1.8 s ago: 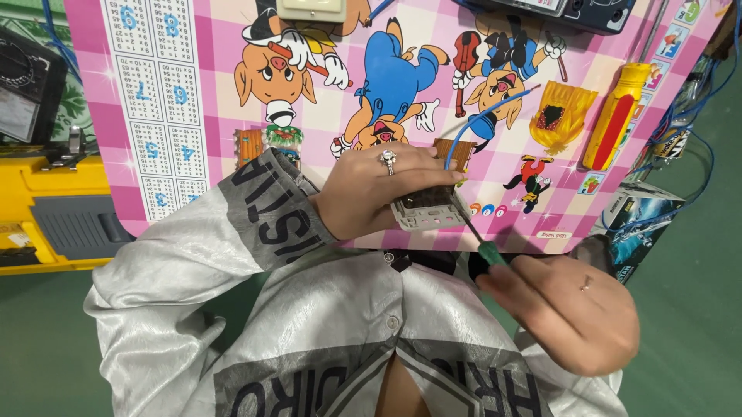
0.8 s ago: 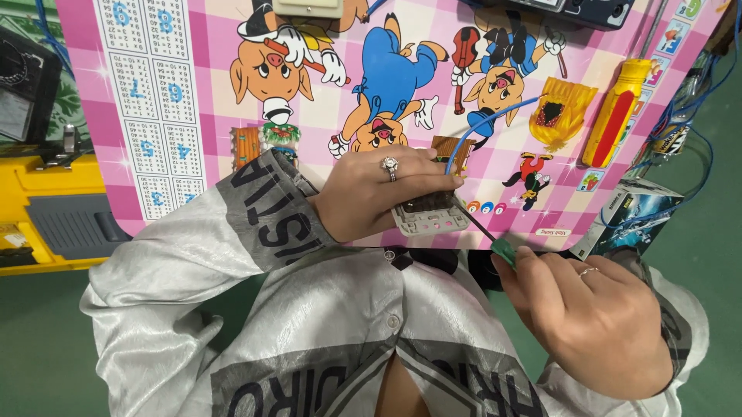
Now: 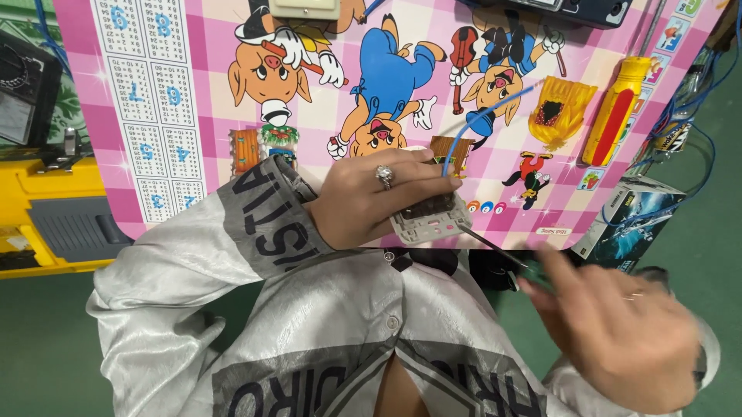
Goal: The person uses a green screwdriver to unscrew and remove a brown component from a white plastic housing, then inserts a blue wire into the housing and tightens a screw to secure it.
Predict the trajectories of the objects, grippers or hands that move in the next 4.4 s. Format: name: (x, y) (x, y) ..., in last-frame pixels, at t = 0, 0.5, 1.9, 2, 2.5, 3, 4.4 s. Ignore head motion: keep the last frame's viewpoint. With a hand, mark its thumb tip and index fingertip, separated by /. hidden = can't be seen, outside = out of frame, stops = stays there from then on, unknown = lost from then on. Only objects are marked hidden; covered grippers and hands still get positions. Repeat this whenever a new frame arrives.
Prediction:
green-handled screwdriver: (527, 269) (504, 234) (496, 235) (499, 233) (503, 226) (496, 225) (515, 256)
white plastic socket housing with brown insert: (425, 204) (417, 187) (418, 187) (417, 187) (414, 187) (415, 186) (427, 210)
short blue wire: (478, 116) (475, 96) (479, 102) (479, 103) (482, 112) (488, 122) (508, 129)
left hand: (427, 210)/(451, 184) (423, 187)/(450, 174) (432, 190)/(449, 175) (433, 189)/(450, 177) (439, 184)/(453, 175) (446, 195)/(455, 182) (430, 228)/(460, 192)
right hand: (519, 287)/(545, 241) (502, 244)/(516, 233) (491, 247)/(516, 239) (497, 247)/(517, 235) (506, 238)/(522, 234) (502, 227)/(512, 244) (514, 268)/(531, 255)

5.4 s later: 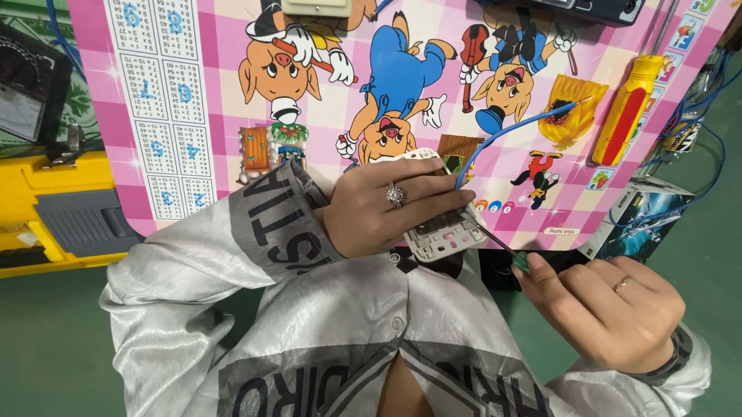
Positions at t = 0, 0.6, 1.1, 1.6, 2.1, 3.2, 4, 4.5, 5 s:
green-handled screwdriver: (519, 259) (516, 262) (516, 263) (499, 245) (500, 236) (498, 213) (540, 185) (536, 171) (518, 171)
white plastic socket housing with brown insert: (434, 207) (425, 202) (424, 204) (418, 194) (416, 192) (413, 186) (420, 194) (414, 183) (422, 201)
short blue wire: (511, 127) (511, 134) (507, 128) (491, 119) (496, 126) (501, 140) (534, 143) (519, 127) (519, 155)
left hand: (440, 210)/(464, 195) (447, 212)/(465, 202) (446, 209)/(464, 200) (438, 194)/(455, 182) (438, 198)/(455, 185) (440, 209)/(457, 183) (441, 211)/(443, 205) (425, 187)/(428, 189) (439, 219)/(437, 220)
right hand: (521, 275)/(534, 261) (517, 276)/(525, 261) (517, 276)/(531, 266) (496, 252)/(512, 246) (495, 247)/(518, 247) (509, 216)/(508, 235) (551, 203)/(527, 171) (503, 169)/(503, 163) (484, 168)/(464, 166)

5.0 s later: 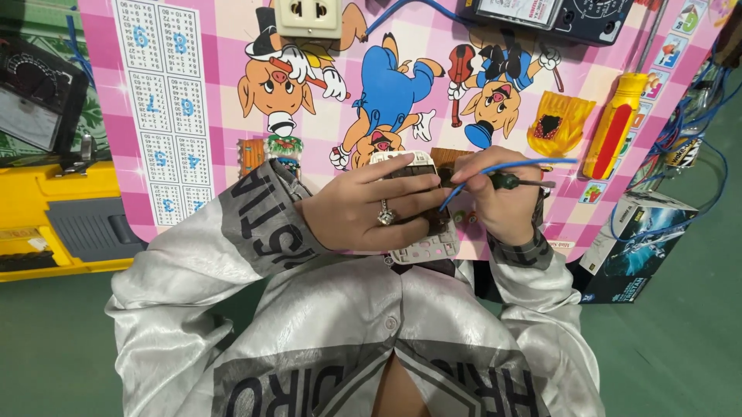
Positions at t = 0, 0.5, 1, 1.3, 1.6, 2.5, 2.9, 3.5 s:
green-handled screwdriver: (508, 181) (504, 191) (518, 194) (513, 198) (507, 201) (504, 172) (506, 229) (487, 222)
white plastic socket housing with brown insert: (413, 207) (416, 213) (416, 204) (417, 207) (418, 206) (401, 171) stops
short blue wire: (508, 164) (510, 171) (519, 180) (521, 183) (517, 181) (491, 113) stops
left hand: (428, 225)/(427, 226) (429, 231)/(432, 230) (436, 236)/(442, 236) (435, 236)/(442, 236) (434, 229)/(443, 226) (420, 186)/(438, 166) (432, 180)/(440, 163) (427, 174)/(442, 164)
right hand: (474, 177)/(457, 175) (466, 188)/(453, 191) (484, 193)/(459, 190) (479, 195)/(460, 196) (478, 189)/(459, 196) (495, 181)/(500, 154) (497, 229)/(512, 224) (481, 226)/(499, 221)

